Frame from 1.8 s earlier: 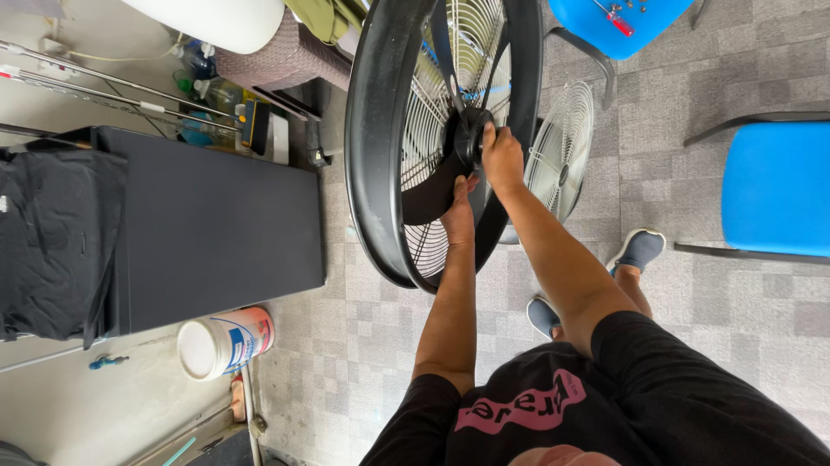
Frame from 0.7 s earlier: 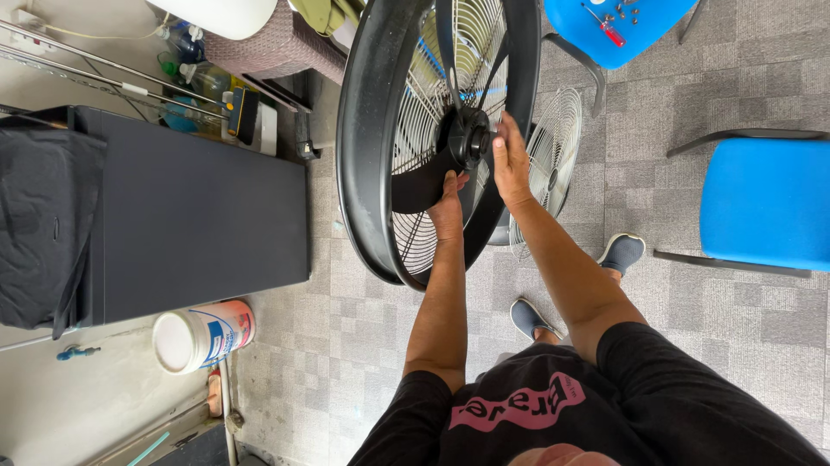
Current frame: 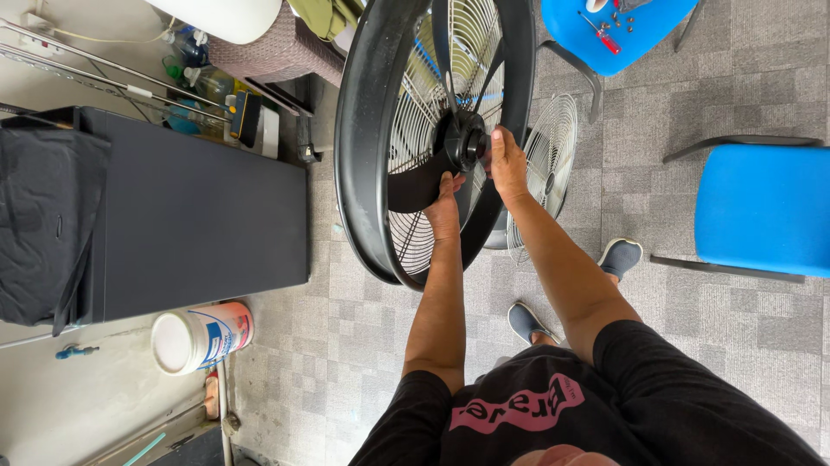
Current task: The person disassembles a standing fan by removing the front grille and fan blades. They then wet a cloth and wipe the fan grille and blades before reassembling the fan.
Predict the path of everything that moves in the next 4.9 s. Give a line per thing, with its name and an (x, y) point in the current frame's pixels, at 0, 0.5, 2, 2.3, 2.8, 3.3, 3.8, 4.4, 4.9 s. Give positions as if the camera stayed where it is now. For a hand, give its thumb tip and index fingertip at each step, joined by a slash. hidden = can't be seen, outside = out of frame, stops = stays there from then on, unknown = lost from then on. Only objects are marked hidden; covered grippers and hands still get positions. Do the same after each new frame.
black five-blade fan propeller: (462, 140) (461, 138) (463, 137) (469, 136) (470, 138) (475, 139) (478, 137) (492, 136) (536, 175)
round black blade cap: (479, 144) (477, 141) (492, 124) (494, 121) (494, 122) (498, 123) (502, 127) (519, 130) (575, 156)
left hand: (449, 172)/(451, 167) (450, 171)/(452, 167) (449, 174)/(449, 171) (469, 166)/(463, 167) (478, 156)/(461, 162) (485, 155)/(466, 159) (484, 156)/(460, 161) (498, 159)/(470, 158) (533, 195)/(506, 190)
right hand: (497, 132)/(492, 129) (495, 131)/(502, 114) (481, 145)/(491, 108) (488, 144)/(485, 126) (485, 142)/(480, 127) (486, 142)/(483, 130) (490, 143)/(486, 133) (506, 147)/(506, 139) (567, 174)/(566, 168)

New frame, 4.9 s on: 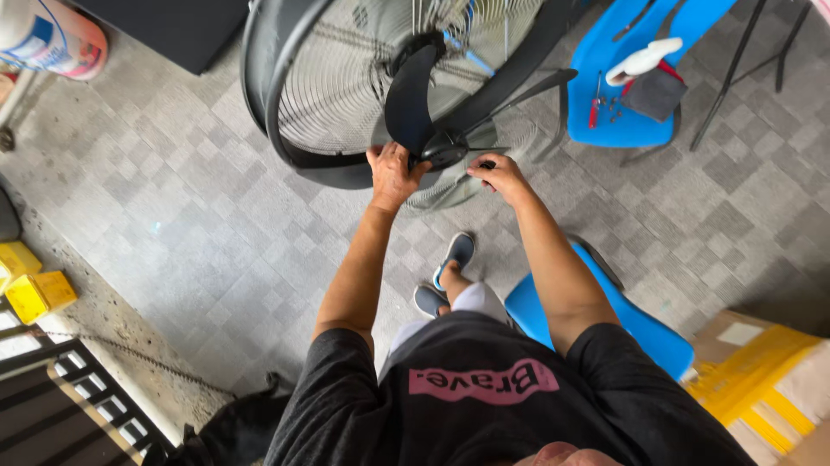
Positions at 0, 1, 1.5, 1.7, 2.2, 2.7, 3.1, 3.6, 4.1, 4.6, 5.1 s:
black five-blade fan propeller: (442, 149) (373, 273) (350, 283) (359, 270) (384, 253) stops
round black blade cap: (486, 166) (409, 218) (379, 238) (380, 235) (399, 233) (401, 233) (402, 233) (419, 238) (544, 157) (629, 126) (633, 116)
left hand: (430, 164)/(415, 141) (369, 288)/(352, 283) (347, 291)/(334, 295) (356, 278)/(347, 286) (384, 257)/(379, 264) (384, 257)/(383, 263) (384, 257)/(383, 264) (405, 244)/(402, 240) (542, 166)/(541, 151) (627, 134)/(630, 124) (622, 132)/(620, 125)
right hand: (470, 173)/(473, 170) (437, 206)/(443, 211) (374, 228)/(368, 238) (374, 225)/(371, 233) (392, 224)/(388, 228) (398, 227)/(395, 229) (399, 227)/(397, 230) (414, 232)/(414, 237) (553, 146)/(542, 153) (640, 123)/(633, 121) (635, 118)/(642, 115)

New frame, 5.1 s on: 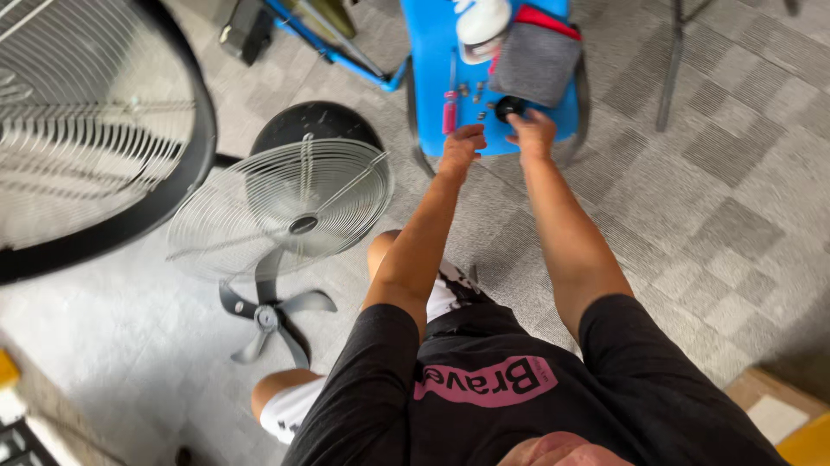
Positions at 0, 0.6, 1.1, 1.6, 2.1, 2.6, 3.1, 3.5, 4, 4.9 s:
black five-blade fan propeller: (267, 317) (267, 317) (267, 317) (267, 317) (267, 317) (263, 315) (262, 311) (253, 323) (255, 337) (253, 300)
round wire front fan grille: (301, 224) (301, 224) (289, 243) (263, 297) (253, 298) (212, 247) (201, 214) (208, 212) (199, 206) (263, 270)
left hand: (486, 138)/(487, 126) (255, 221)/(256, 208) (241, 298)/(239, 287) (283, 336)/(283, 340) (277, 372)/(298, 369) (285, 303)/(291, 318) (279, 293)/(280, 312) (273, 303)/(269, 323) (274, 326)/(269, 348) (280, 304)/(261, 315)
right hand: (509, 112)/(525, 105) (306, 154)/(282, 120) (268, 186)/(273, 186) (193, 245)/(200, 245) (229, 225)/(233, 227) (240, 186)/(244, 192) (258, 173)/(258, 178) (261, 174)/(262, 179) (252, 165)/(254, 171) (297, 226)/(298, 231)

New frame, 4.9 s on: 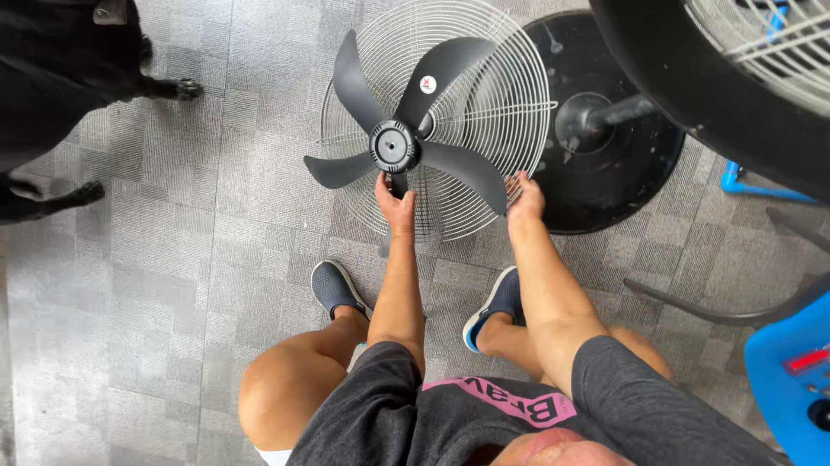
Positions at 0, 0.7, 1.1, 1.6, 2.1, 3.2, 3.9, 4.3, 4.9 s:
black five-blade fan propeller: (393, 146) (412, 156) stops
round wire front fan grille: (425, 123) (421, 144) (422, 144) (420, 155) stops
gray cloth: outside outside outside outside outside outside outside outside (521, 228)
left hand: (410, 189)/(382, 170) (419, 195)/(395, 173) (424, 194)/(399, 170) (468, 201)/(442, 176) (727, 350)/(720, 339) (825, 453)/(818, 430) outside outside (497, 200)/(521, 196)
right hand: (527, 163)/(519, 167) (508, 205)/(492, 203) (503, 201)/(492, 208) (504, 198)/(497, 194) (709, 332)/(703, 322) outside/(825, 433) outside outside (599, 232)/(564, 210)

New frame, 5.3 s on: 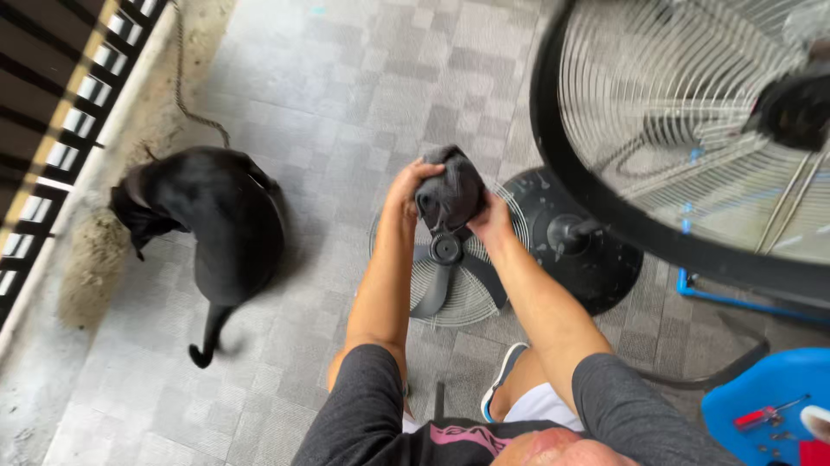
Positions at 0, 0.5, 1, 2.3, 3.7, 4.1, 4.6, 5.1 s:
gray cloth: (449, 190) (351, 99) outside outside outside outside outside outside
left hand: (437, 165)/(432, 156) (347, 76)/(371, 47) outside outside outside outside outside outside
right hand: (482, 185)/(465, 182) (434, 62)/(362, 73) outside outside outside outside outside outside

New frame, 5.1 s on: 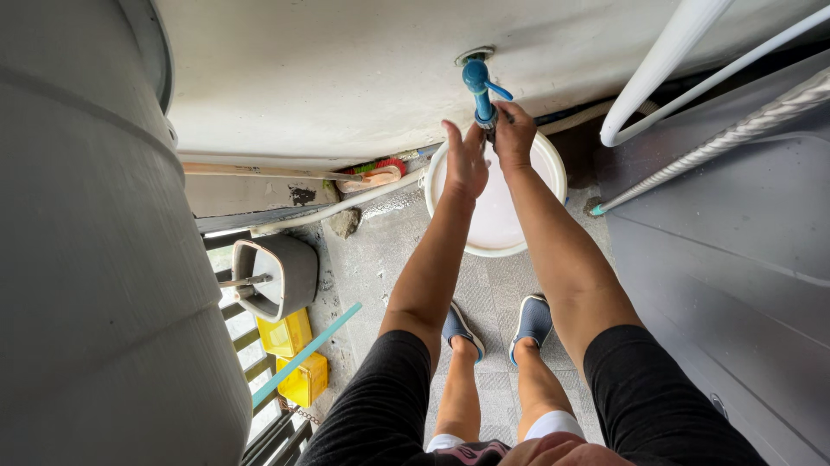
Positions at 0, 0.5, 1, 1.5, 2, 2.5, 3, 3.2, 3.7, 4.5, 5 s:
gray cloth: (493, 127) (502, 138) (496, 122) (489, 133) (486, 139) (489, 134) (502, 130) (501, 137) (499, 180) (511, 212) (496, 172)
left hand: (443, 125)/(484, 114) (502, 115)/(504, 110) (492, 123)/(487, 105) (445, 113)/(492, 105) (464, 111)/(485, 101) (459, 107)/(441, 81) (509, 92)/(500, 70) (479, 104)/(451, 59) (483, 143)/(493, 148) (534, 150)/(512, 158) (467, 110)/(470, 126)
right hand: (496, 108)/(492, 107) (518, 97)/(526, 81) (511, 99)/(509, 84) (477, 128)/(491, 99) (501, 105)/(491, 107) (500, 115)/(497, 102) (497, 113)/(497, 103) (501, 121)/(506, 116) (522, 165)/(514, 149) (481, 197)/(486, 179) (479, 190)/(490, 134)

